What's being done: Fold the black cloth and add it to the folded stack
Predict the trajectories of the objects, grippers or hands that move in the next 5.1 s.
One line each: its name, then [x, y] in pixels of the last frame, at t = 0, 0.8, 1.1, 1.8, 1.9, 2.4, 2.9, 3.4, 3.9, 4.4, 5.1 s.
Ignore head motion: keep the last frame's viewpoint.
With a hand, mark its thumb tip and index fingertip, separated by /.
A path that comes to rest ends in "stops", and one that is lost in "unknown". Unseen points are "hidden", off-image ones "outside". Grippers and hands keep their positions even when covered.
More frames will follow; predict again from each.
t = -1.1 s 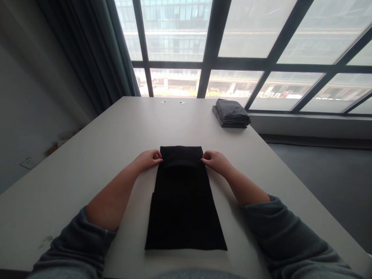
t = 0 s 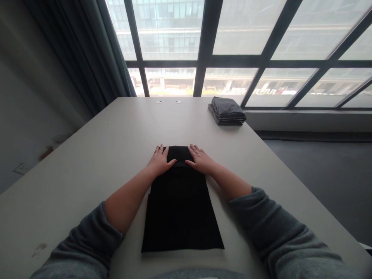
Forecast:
black cloth: [181, 198] [180, 196] [180, 195] [179, 190] [178, 190] [180, 205] [180, 211] [182, 211] [181, 207] stops
left hand: [175, 160]/[167, 147] [164, 158]/[156, 152] [166, 159]/[161, 153] [164, 160]/[159, 150] [163, 162]/[158, 153] [155, 185]/[153, 186] [148, 210]/[151, 216] [146, 226]/[156, 229] [182, 222]/[184, 200] [181, 223]/[182, 204] [186, 195]/[186, 181]
right hand: [185, 161]/[187, 147] [190, 158]/[197, 150] [190, 160]/[194, 148] [194, 160]/[194, 152] [195, 163]/[196, 156] [213, 184]/[210, 184] [214, 201]/[208, 208] [223, 208]/[206, 212] [188, 221]/[184, 195] [188, 220]/[190, 193] [188, 221]/[198, 188]

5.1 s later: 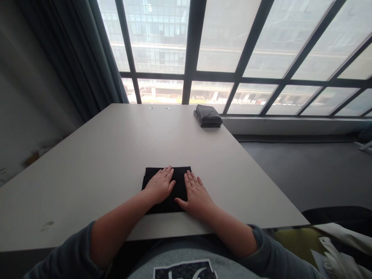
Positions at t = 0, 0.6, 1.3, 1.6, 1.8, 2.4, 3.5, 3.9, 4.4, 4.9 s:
left hand: [174, 181]/[175, 170] [153, 173]/[154, 165] [168, 178]/[170, 169] [157, 176]/[158, 167] [155, 173]/[155, 166] [148, 169]/[148, 167] [160, 183]/[157, 158] [160, 180]/[157, 169] [152, 172]/[149, 163] [150, 172]/[151, 166]
right hand: [176, 199]/[184, 175] [177, 197]/[185, 174] [179, 194]/[184, 173] [180, 193]/[184, 173] [181, 189]/[186, 172] [182, 189]/[183, 175] [190, 181]/[192, 170] [189, 186]/[186, 174] [188, 190]/[183, 181] [195, 185]/[185, 176]

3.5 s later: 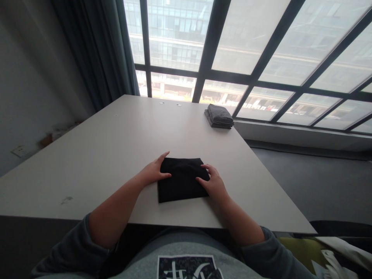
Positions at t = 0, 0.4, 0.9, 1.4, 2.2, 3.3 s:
black cloth: [183, 179] [183, 180] [180, 182] [185, 180] [189, 181] [192, 176]
left hand: [170, 175]/[169, 152] [169, 172]/[167, 162] [162, 164]/[160, 156] [161, 164]/[162, 159] [163, 167]/[164, 166] [163, 167]/[163, 167]
right hand: [199, 177]/[201, 167] [198, 182]/[196, 169] [198, 185]/[193, 176] [205, 181]/[195, 171] [206, 178]/[198, 167] [210, 173]/[202, 168]

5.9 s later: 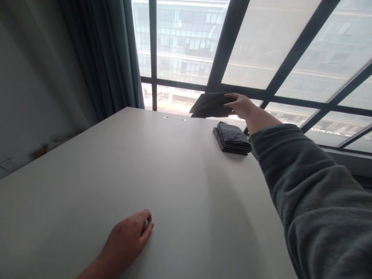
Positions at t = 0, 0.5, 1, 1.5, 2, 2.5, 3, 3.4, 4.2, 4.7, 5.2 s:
black cloth: [213, 105] [234, 131] stops
left hand: [148, 223]/[148, 227] [147, 223]/[147, 228] [147, 220]/[146, 224] [164, 202]/[166, 190] [169, 198]/[170, 186] [175, 202]/[170, 186] [158, 215]/[162, 195] [161, 220]/[163, 197] stops
right hand: [224, 107]/[225, 97] [233, 137]/[245, 133] unknown

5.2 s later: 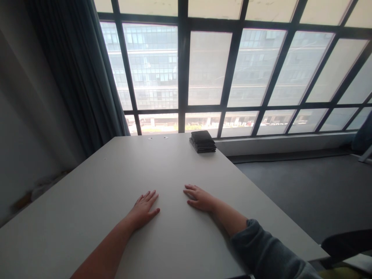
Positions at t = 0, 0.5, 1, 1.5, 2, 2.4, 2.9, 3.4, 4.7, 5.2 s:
left hand: [158, 209]/[158, 195] [158, 209]/[158, 195] [159, 209]/[158, 195] [158, 211]/[157, 197] [157, 211]/[158, 197] [157, 211]/[157, 197] [158, 208]/[159, 195] [166, 195]/[163, 185] [166, 202]/[165, 190] [167, 202]/[165, 190]

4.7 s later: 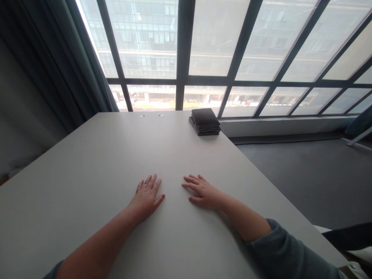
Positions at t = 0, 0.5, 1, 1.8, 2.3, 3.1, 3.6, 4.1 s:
black cloth: [205, 117] [205, 117] [205, 117] [205, 117] [205, 117] [190, 142] [179, 165] [176, 159]
stack of folded cloths: [205, 128] [205, 128] [205, 128] [205, 128] [204, 129] [191, 157] [179, 187] [179, 184]
left hand: [161, 194]/[160, 180] [162, 194]/[160, 180] [162, 194]/[160, 180] [163, 196]/[162, 181] [163, 196]/[163, 181] [160, 184]/[160, 174] [168, 186]/[165, 170] unknown
right hand: [190, 199]/[181, 185] [189, 198]/[181, 185] [187, 180]/[182, 172] [196, 137]/[199, 134] [199, 134]/[201, 131] [188, 173]/[184, 170] [186, 194]/[178, 192] [190, 167]/[193, 154]

